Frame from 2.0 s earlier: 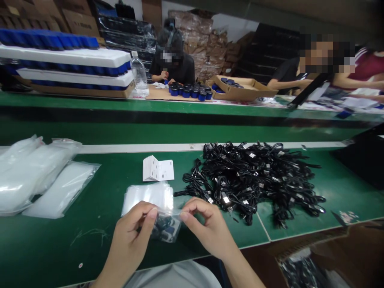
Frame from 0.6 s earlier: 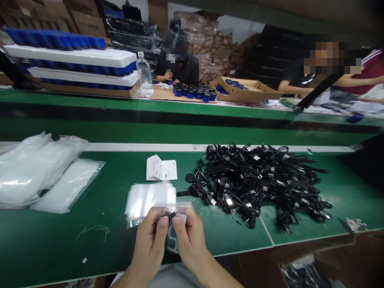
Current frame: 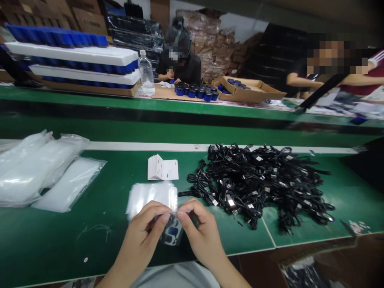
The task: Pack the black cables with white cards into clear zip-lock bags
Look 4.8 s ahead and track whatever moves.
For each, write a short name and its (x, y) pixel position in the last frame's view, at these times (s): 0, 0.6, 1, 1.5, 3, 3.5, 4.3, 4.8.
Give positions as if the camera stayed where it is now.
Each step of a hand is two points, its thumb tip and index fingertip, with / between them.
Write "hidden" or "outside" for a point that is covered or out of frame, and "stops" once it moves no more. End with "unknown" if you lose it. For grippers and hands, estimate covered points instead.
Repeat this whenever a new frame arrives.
clear zip-lock bag with cable and card: (172, 228) (172, 239) outside hidden hidden hidden hidden hidden
clear zip-lock bag: hidden hidden hidden (152, 213) (158, 229) (160, 224) (150, 212) (136, 204)
white printed card: hidden hidden hidden hidden hidden hidden (155, 167) (166, 171)
left hand: (167, 214)/(171, 217) (167, 224)/(169, 229) (135, 270)/(138, 273) (93, 273)/(94, 253) (158, 224)/(155, 243) (159, 225)/(156, 238) (150, 220)/(147, 233) (140, 204)/(140, 217)
right hand: (180, 210)/(178, 218) (178, 223)/(174, 232) (153, 255)/(154, 254) (156, 220)/(155, 230) (163, 228)/(162, 240) (167, 231)/(159, 220) (148, 164)/(160, 174) (167, 171)/(173, 179)

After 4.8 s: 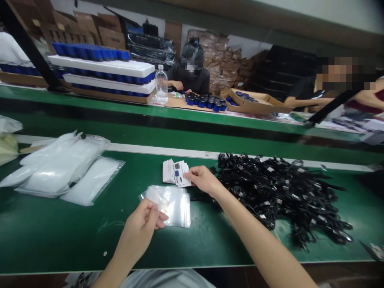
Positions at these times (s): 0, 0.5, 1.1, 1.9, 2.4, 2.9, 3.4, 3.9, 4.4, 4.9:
clear zip-lock bag: (155, 202) (157, 201) (152, 182) (171, 188) (178, 204) (171, 207) (165, 200) (174, 204) (179, 211) (182, 238)
white printed card: (182, 174) (178, 174) (164, 223) (176, 226) (179, 210) (170, 206) (165, 197) (172, 199) (176, 206) (180, 242)
coiled black cable: (200, 198) (200, 198) (200, 198) (200, 198) (200, 198) (200, 198) (204, 200) (186, 217) (180, 211) (176, 235)
left hand: (160, 203)/(159, 215) (163, 205)/(162, 216) (151, 198)/(151, 205) (166, 212)/(165, 219) (177, 222)/(178, 226) (176, 225)/(177, 237) (178, 208)/(179, 214) (180, 221)/(181, 227) (187, 232)/(192, 240) (188, 220)/(186, 222)
right hand: (182, 174)/(189, 182) (177, 168)/(183, 179) (175, 220)/(172, 230) (187, 229)/(177, 221) (188, 229)/(181, 235) (181, 219)/(179, 219) (205, 202)/(198, 203) (191, 231)/(179, 219) (189, 214)/(195, 215) (196, 221)/(195, 209)

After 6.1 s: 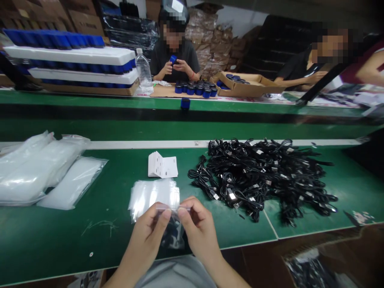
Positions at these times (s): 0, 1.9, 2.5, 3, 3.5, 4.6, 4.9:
clear zip-lock bag: hidden hidden hidden hidden hidden (102, 215) (109, 212)
clear zip-lock bag: hidden hidden hidden hidden hidden (170, 219) (166, 205)
right hand: (179, 210)/(178, 215) (161, 212)/(161, 193) (153, 214)/(159, 196) unknown

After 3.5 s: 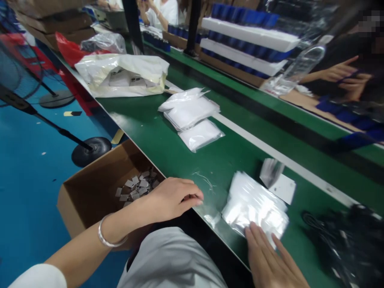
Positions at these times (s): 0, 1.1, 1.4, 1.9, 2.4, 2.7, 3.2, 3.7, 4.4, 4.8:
clear zip-lock bag: hidden (245, 180) (253, 182) (268, 211) (281, 232) (281, 232) (276, 228) (280, 228) (270, 215) (264, 203)
white printed card: hidden hidden hidden hidden hidden hidden hidden hidden (285, 171) (309, 184)
clear zip-lock bag: hidden (309, 252) (335, 240) outside stops
left hand: (201, 200)/(203, 203) (268, 193)/(254, 190) (275, 196)/(258, 187) (295, 244)/(273, 250) (298, 242)/(286, 232) (293, 239)/(283, 235) (279, 236)/(271, 235) (289, 243)/(277, 251) (270, 228)/(259, 234) (270, 214)/(259, 220)

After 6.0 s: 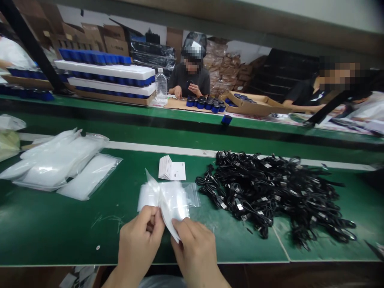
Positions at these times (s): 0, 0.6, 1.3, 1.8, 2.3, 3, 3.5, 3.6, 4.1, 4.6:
clear zip-lock bag: (161, 196) (165, 213) (149, 202) (143, 203) (153, 208) (165, 215) (167, 232) (166, 235) (170, 251) (174, 244)
white printed card: (170, 218) (164, 217) (148, 202) (141, 202) (151, 206) (163, 211) (163, 232) (162, 235) (166, 257) (171, 251)
coiled black cable: hidden (215, 196) (214, 195) (166, 223) (165, 215) (173, 223) (167, 229) (165, 231) (170, 247) (174, 244)
left hand: (158, 213)/(159, 221) (162, 228)/(164, 227) (163, 214)/(162, 221) (155, 217)/(157, 220) (155, 220)/(156, 224) (167, 237)/(170, 246) (172, 242)/(173, 228) (171, 240)/(171, 221) (178, 233)/(175, 234) (171, 220)/(169, 228)
right hand: (180, 228)/(171, 226) (169, 224)/(167, 213) (215, 196)/(216, 195) (169, 230)/(156, 229) (178, 230)/(171, 208) (179, 227)/(171, 229) (181, 231)/(190, 242) (180, 232)/(190, 244) (184, 230)/(181, 229) (187, 233)/(187, 232)

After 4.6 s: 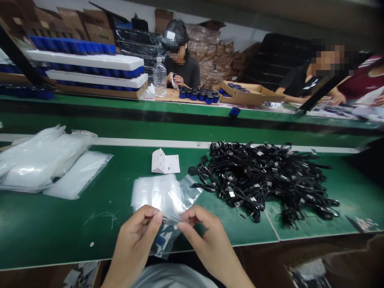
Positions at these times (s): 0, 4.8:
left hand: (163, 213)/(162, 220) (180, 233)/(186, 238)

